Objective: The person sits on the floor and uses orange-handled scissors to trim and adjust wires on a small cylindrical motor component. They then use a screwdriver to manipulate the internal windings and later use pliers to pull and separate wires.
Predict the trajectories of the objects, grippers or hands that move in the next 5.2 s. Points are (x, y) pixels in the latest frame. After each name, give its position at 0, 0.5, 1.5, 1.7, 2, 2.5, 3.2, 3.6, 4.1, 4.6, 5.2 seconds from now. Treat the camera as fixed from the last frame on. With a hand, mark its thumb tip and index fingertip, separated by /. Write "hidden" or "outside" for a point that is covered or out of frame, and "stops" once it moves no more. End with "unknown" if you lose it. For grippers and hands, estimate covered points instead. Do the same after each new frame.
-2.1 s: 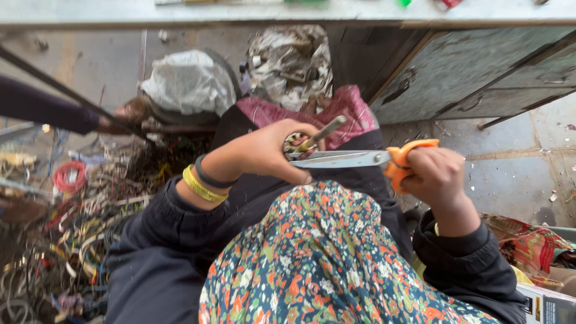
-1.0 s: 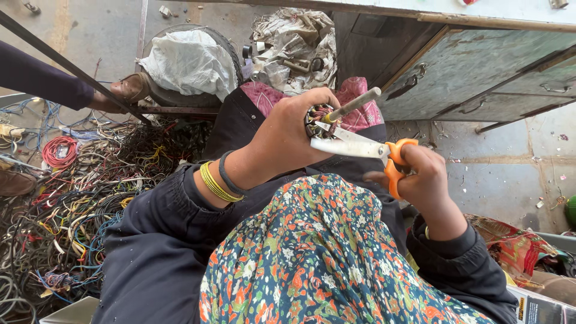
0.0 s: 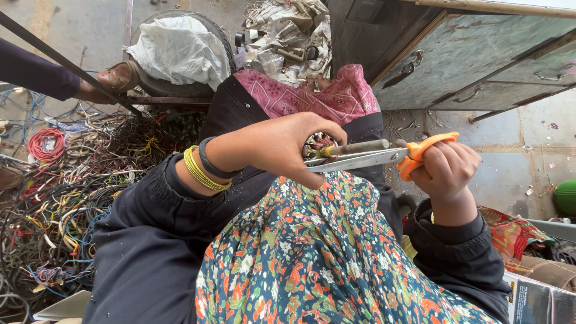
cylindrical motor armature with shaft: (321, 148) (309, 96) (306, 152) (303, 162) (296, 160) (289, 196) (295, 178) (293, 167) (257, 115) (252, 114) (252, 123)
large orange-handled scissors: (396, 156) (366, 136) (377, 162) (373, 168) (364, 165) (353, 182) (351, 172) (349, 163) (440, 6) outside hidden
left hand: (320, 184)/(337, 158) (333, 115)/(320, 84) (306, 201)/(332, 178) (317, 196)/(324, 171) (314, 183)/(314, 162) (289, 236)/(311, 218) (309, 201)/(311, 185) (307, 190)/(308, 181) (277, 135)/(273, 125) (274, 121)/(268, 115) (275, 132)/(268, 123)
right hand: (406, 143)/(433, 165) (365, 150)/(391, 158) (401, 166)/(414, 165) (393, 166)/(408, 171) (377, 167)/(400, 172) (380, 186)/(390, 179) (367, 180)/(382, 172) (364, 170)/(373, 162) (447, 52)/(457, 37) (441, 4)/outside outside

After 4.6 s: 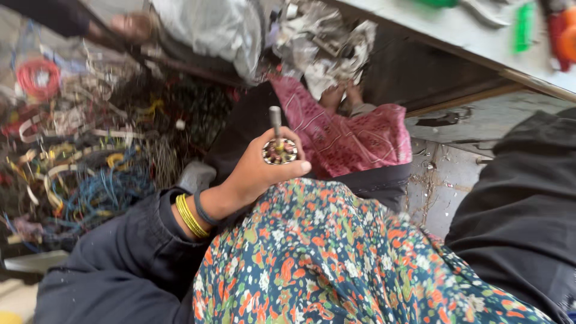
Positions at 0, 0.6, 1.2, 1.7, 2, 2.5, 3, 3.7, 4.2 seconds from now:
cylindrical motor armature with shaft: (280, 150) (279, 165) (277, 213) (284, 267) (288, 280) (284, 280) (284, 185) (280, 280) (281, 234)
green-handled screwdriver with yellow sleeve: hidden hidden (421, 201) (409, 254) (413, 263) (402, 283) (380, 241) (394, 284) (377, 257)
left hand: (305, 169)/(299, 155) (305, 188)/(298, 169) (279, 254)/(290, 233) (270, 317)/(286, 289) outside/(295, 307) outside/(284, 314) (308, 210)/(303, 188) outside/(286, 306) (290, 274)/(295, 251)
right hand: (518, 50)/(538, 41) (481, 6)/(484, 14) (464, 229)/(468, 203) (462, 281)/(458, 256) (470, 291)/(459, 264) (446, 305)/(438, 275) (414, 281)/(416, 258) (428, 302)/(430, 279) (412, 287)/(404, 264)

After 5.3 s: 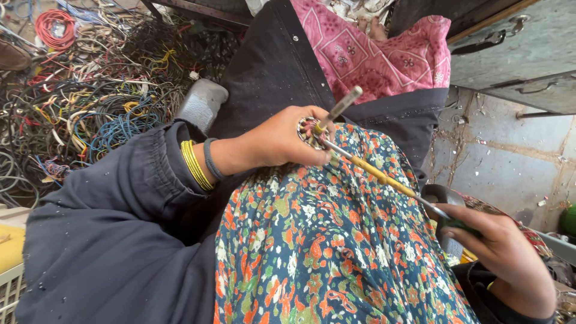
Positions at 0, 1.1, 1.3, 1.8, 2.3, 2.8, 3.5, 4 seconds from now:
cylindrical motor armature with shaft: (314, 131) (299, 128) (300, 138) (298, 90) (294, 84) (293, 93) (307, 127) (305, 120)
green-handled screwdriver with yellow sleeve: (410, 193) (394, 180) (400, 182) (384, 154) (385, 156) (390, 160) (398, 171) (381, 169)
left hand: (324, 161)/(331, 139) (304, 164)/(306, 151) (296, 174)/(306, 160) (321, 121)/(310, 70) (325, 114)/(311, 64) (315, 126)/(305, 101) (312, 158)/(323, 139) (317, 143)/(324, 124)
right hand: (449, 234)/(442, 207) (420, 214)/(437, 190) (427, 206)/(451, 189) (411, 186)/(431, 169) (406, 188)/(428, 170) (415, 186)/(441, 173) (431, 178)/(446, 185) (400, 186)/(413, 180)

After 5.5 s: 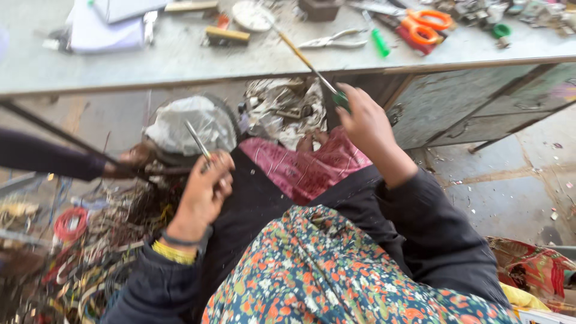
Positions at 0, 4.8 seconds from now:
cylindrical motor armature with shaft: (212, 167) (228, 196)
green-handled screwdriver with yellow sleeve: (308, 63) (292, 30)
left hand: (224, 160)/(222, 160) (238, 202)/(237, 206)
right hand: (340, 112)/(342, 86) outside

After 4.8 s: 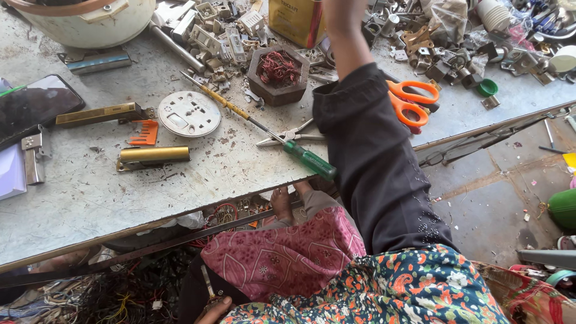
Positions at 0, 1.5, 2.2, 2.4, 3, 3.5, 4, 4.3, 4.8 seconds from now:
cylindrical motor armature with shaft: (215, 302) outside outside outside outside outside outside outside outside
left hand: (230, 310)/(228, 310) outside outside outside outside outside outside outside outside

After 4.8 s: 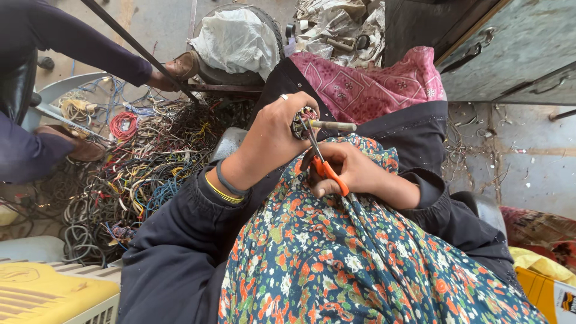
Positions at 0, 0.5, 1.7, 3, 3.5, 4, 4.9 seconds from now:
cylindrical motor armature with shaft: (305, 123) (308, 124) (297, 120) (279, 99) (273, 99) (273, 103) (298, 122)
small red-orange scissors: (321, 162) (327, 160) (332, 152) hidden hidden (313, 118) hidden
left hand: (314, 131)/(313, 112) (316, 129)/(314, 108) (326, 129)/(312, 112) (305, 107)/(294, 95) (298, 107)/(287, 94) (300, 108)/(289, 96) (319, 139)/(314, 117)
right hand: (319, 195)/(310, 170) (315, 185)/(322, 176) (318, 173)/(324, 123) (300, 125)/(297, 116) (284, 135)/(274, 121) unknown

